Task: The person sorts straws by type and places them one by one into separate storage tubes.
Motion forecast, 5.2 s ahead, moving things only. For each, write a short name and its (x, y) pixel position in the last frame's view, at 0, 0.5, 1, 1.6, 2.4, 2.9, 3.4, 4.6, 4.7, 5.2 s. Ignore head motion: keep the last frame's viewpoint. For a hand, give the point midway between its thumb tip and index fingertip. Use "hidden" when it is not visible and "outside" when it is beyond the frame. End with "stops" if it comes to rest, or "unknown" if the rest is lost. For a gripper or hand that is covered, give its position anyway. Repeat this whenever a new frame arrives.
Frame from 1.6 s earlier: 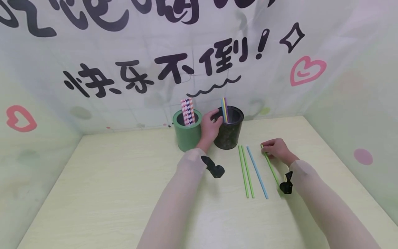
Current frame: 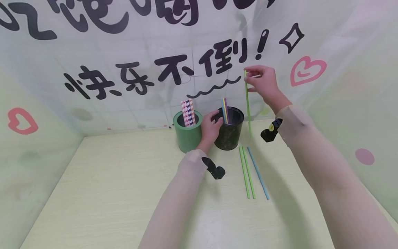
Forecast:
green plastic straw: (248, 102) (242, 82) (235, 96) (233, 106) (229, 112) stops
right hand: (239, 75) (235, 55) (228, 71) (226, 91) (222, 101) (220, 101) (222, 101) (241, 118) (242, 122) (244, 143)

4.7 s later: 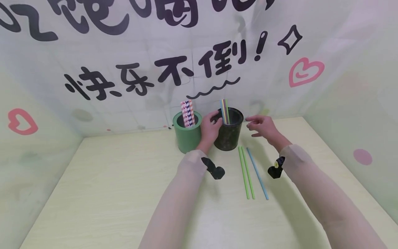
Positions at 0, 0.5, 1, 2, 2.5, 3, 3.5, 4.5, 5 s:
blue plastic straw: (257, 174) (257, 174) (258, 173) (259, 173) (259, 171) (261, 163) (260, 142) (241, 97) (237, 93)
right hand: (241, 123) (243, 143) (244, 149) (244, 150) (244, 149) (248, 139) (249, 117) (236, 67) (231, 68)

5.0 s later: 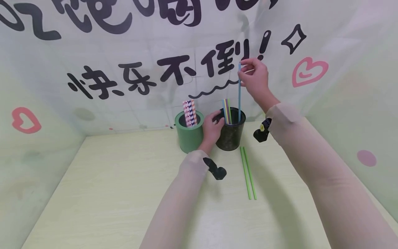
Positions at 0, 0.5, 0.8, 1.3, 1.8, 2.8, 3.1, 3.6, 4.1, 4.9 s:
blue plastic straw: (239, 93) (241, 101) (236, 107) (232, 111) stops
right hand: (234, 68) (235, 85) (230, 95) (226, 101) (225, 101) (235, 106) (243, 113) (246, 135) (240, 147) (240, 149)

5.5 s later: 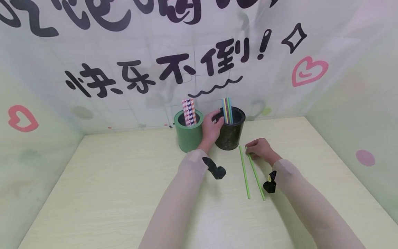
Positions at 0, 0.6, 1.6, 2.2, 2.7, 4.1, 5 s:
green plastic straw: (255, 173) (259, 160) (253, 113) (243, 88) (240, 100) (232, 110) (232, 110)
right hand: (241, 149) (248, 134) (247, 85) (240, 60) (234, 81) (225, 99) (238, 112)

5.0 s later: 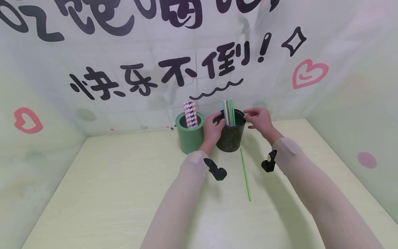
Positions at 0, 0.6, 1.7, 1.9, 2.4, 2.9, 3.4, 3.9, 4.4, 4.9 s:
green plastic straw: (246, 174) (246, 174) (246, 174) (246, 174) (248, 175) (249, 174) (251, 165) (251, 148) (250, 123) (246, 96)
right hand: (239, 114) (241, 124) (236, 148) (235, 149) (236, 150) (237, 149) (241, 138) (245, 118) (244, 94) (242, 65)

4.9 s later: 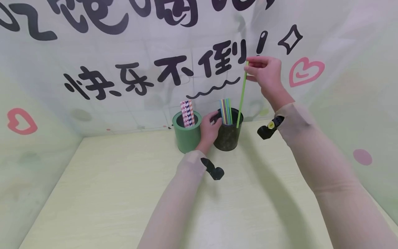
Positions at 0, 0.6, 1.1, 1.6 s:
green plastic straw: (242, 95) (239, 96) (238, 105) hidden
right hand: (239, 64) (236, 69) (233, 88) unknown

